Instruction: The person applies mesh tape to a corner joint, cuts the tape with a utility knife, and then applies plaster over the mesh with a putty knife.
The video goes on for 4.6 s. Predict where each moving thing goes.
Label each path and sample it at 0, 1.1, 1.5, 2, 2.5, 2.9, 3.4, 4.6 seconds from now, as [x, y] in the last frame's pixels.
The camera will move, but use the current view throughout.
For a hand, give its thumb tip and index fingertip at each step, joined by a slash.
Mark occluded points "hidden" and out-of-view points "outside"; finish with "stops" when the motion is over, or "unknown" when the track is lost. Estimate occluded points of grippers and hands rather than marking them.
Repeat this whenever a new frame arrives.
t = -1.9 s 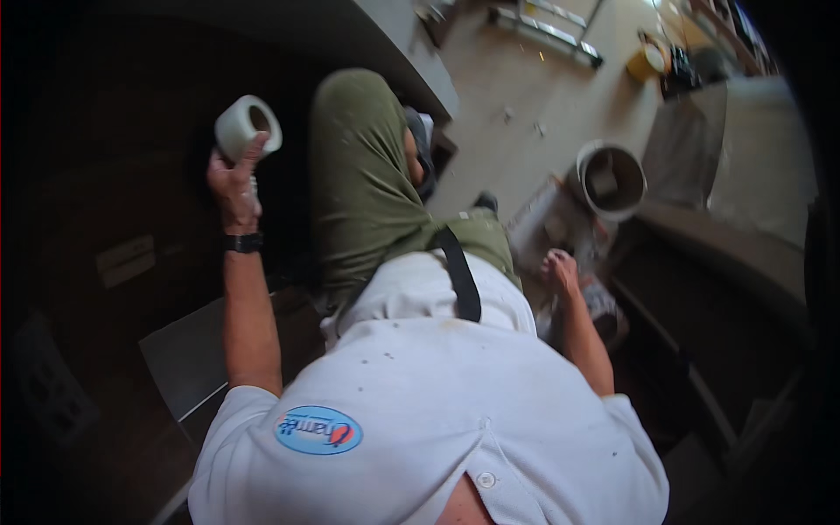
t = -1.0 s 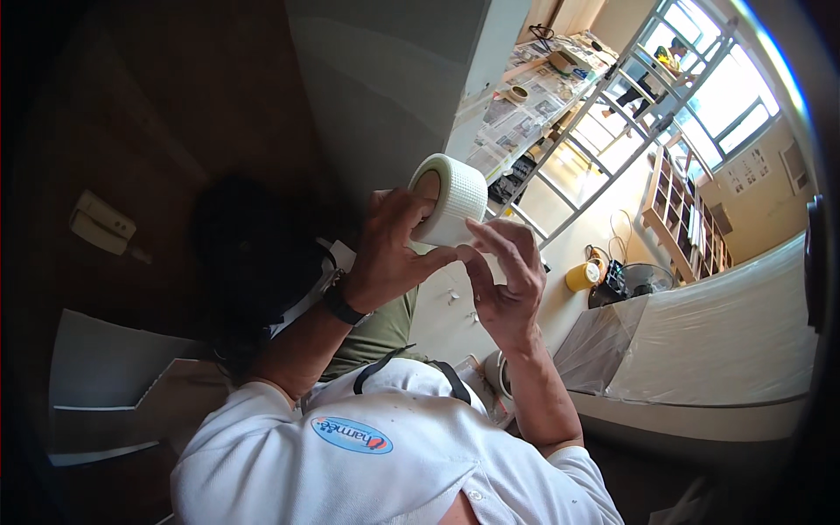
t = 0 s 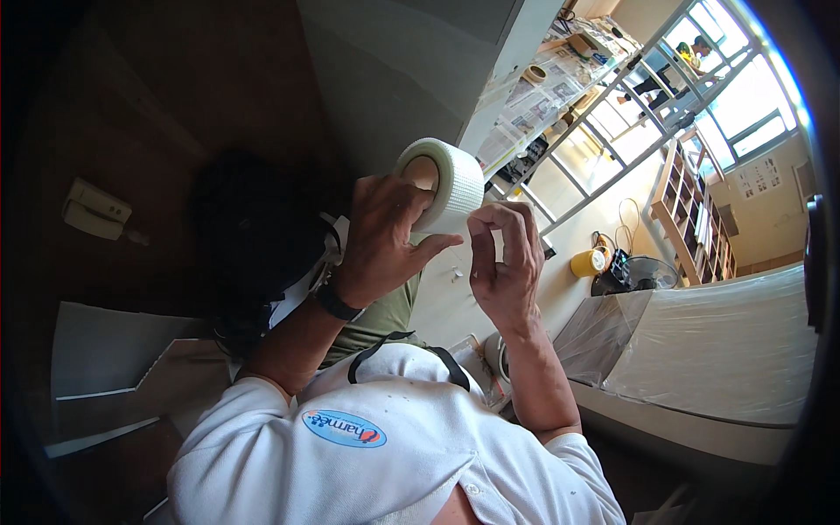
white mesh tape roll: [441, 185] [467, 200] [468, 201] [466, 200] [462, 197] [442, 204] [422, 218] [430, 212]
left hand: [455, 245]/[433, 201] [476, 255]/[464, 213] [473, 256]/[462, 217] [480, 256]/[461, 214] [487, 246]/[463, 205] [460, 241]/[444, 209] [449, 256]/[434, 219] [463, 251]/[442, 217]
right hand: [479, 226]/[483, 214] [494, 241]/[500, 237] [495, 244]/[499, 240] [517, 251]/[527, 247] [501, 260]/[508, 252] [481, 262]/[485, 253] [462, 268]/[464, 259] [490, 259]/[494, 250]

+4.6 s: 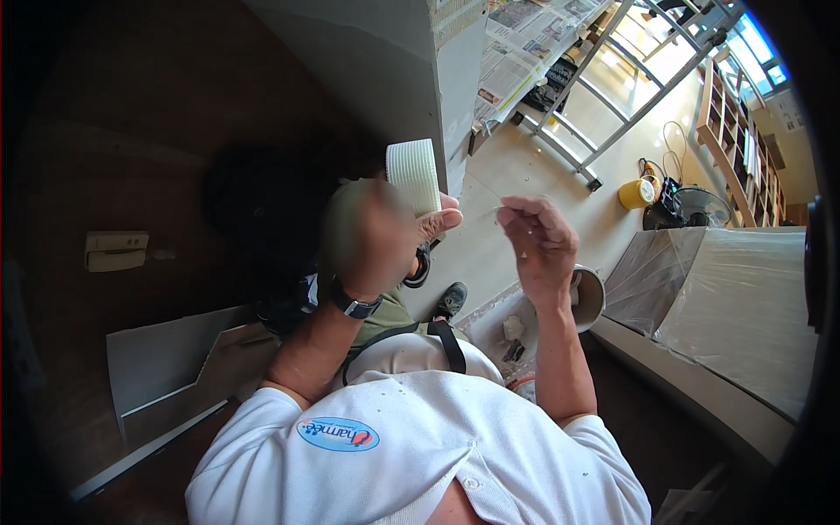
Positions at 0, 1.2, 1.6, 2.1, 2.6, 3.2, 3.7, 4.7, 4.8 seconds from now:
white mesh tape roll: [413, 177] [464, 198] [461, 199] [448, 199] [449, 199] [464, 197] [468, 201] [491, 213] [490, 214]
left hand: [459, 217]/[431, 179] [490, 249]/[475, 194] [478, 246]/[466, 188] [474, 249]/[450, 186] [475, 254]/[450, 208] [479, 253]/[462, 217] [492, 257]/[467, 205] [511, 265]/[482, 213] [510, 268]/[481, 216]
right hand: [499, 219]/[502, 207] [514, 244]/[518, 231] [504, 238]/[509, 230] [496, 240]/[504, 231] [488, 244]/[502, 237] [500, 244]/[512, 239] [501, 252]/[521, 247] [514, 270]/[534, 237] [512, 266]/[526, 237]

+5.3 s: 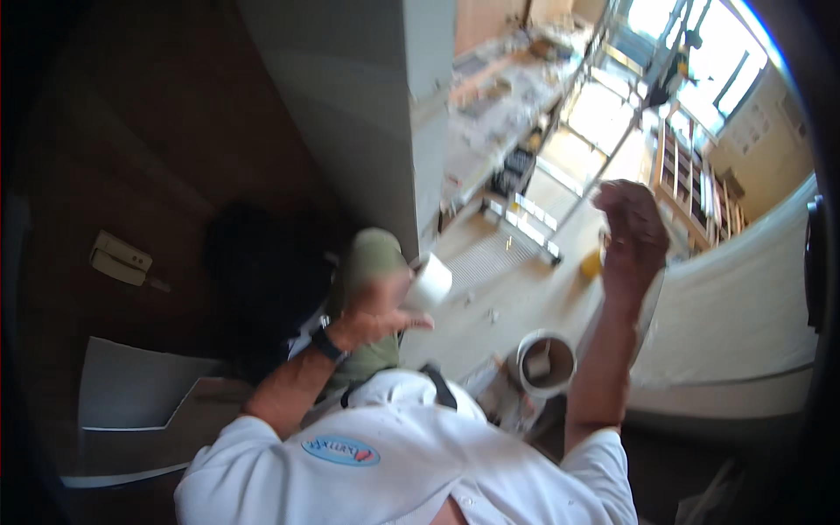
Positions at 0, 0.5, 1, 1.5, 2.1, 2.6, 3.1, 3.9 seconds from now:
white mesh tape roll: [427, 282] [347, 238] [243, 16] outside hidden hidden hidden hidden
left hand: [434, 327]/[416, 286] [408, 268]/[388, 236] [301, 71]/[299, 74] [356, 39]/[340, 27] [359, 42]/[367, 37] outside unknown

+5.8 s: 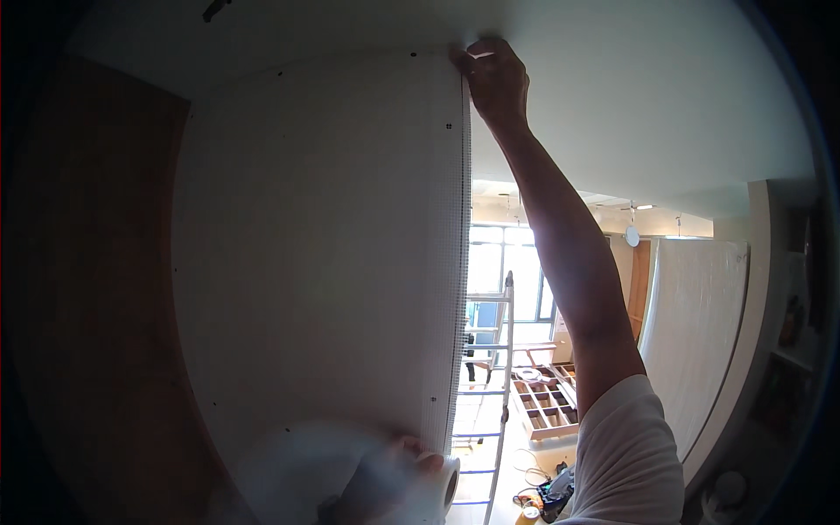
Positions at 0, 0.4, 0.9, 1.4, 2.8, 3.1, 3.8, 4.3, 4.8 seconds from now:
right hand: [458, 54]/[472, 52] [457, 54]/[457, 49] [438, 93]/[459, 54] [441, 96]/[451, 59] [424, 158]/[424, 98] [421, 163]/[425, 101] [422, 108]/[432, 55] [421, 353]/[412, 267] [442, 479]/[414, 411]

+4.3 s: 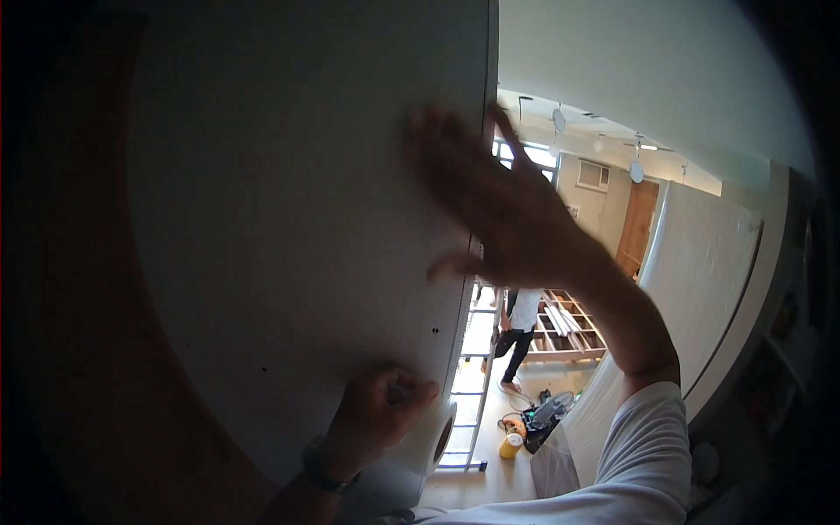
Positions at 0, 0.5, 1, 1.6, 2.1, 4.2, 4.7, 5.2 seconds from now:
white mesh tape roll: [428, 434] [428, 440] [429, 439] [436, 435] [438, 435] [416, 497] stops
left hand: [434, 391]/[424, 391] [434, 388]/[424, 391] [433, 387]/[424, 390] [436, 388]/[428, 392] [443, 386]/[432, 387] [427, 470]/[397, 475] stops
right hand: [431, 269]/[420, 155] [449, 426]/[417, 343] [449, 424]/[418, 342] [469, 278]/[435, 221] [456, 237]/[442, 143] unknown

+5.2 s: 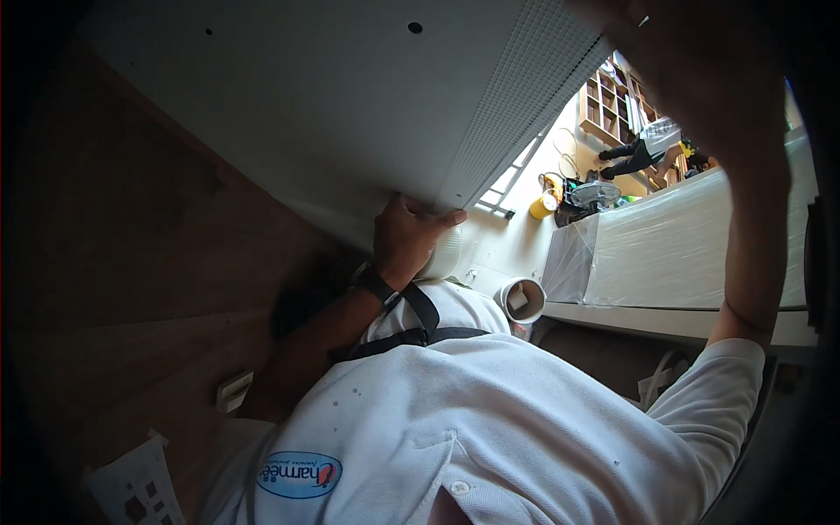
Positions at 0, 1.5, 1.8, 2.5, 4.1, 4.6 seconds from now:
white mesh tape roll: [440, 251] [344, 255] [333, 235] [354, 276] [395, 276] [395, 277]
left hand: [462, 217]/[421, 208] [312, 230]/[313, 214] [307, 248]/[312, 217] [368, 293]/[347, 260] [396, 260]/[386, 270] [399, 261]/[389, 268]
right hand: [584, 37]/outside [399, 219]/[369, 208] [352, 158]/[317, 143] [381, 176]/[337, 188] unknown

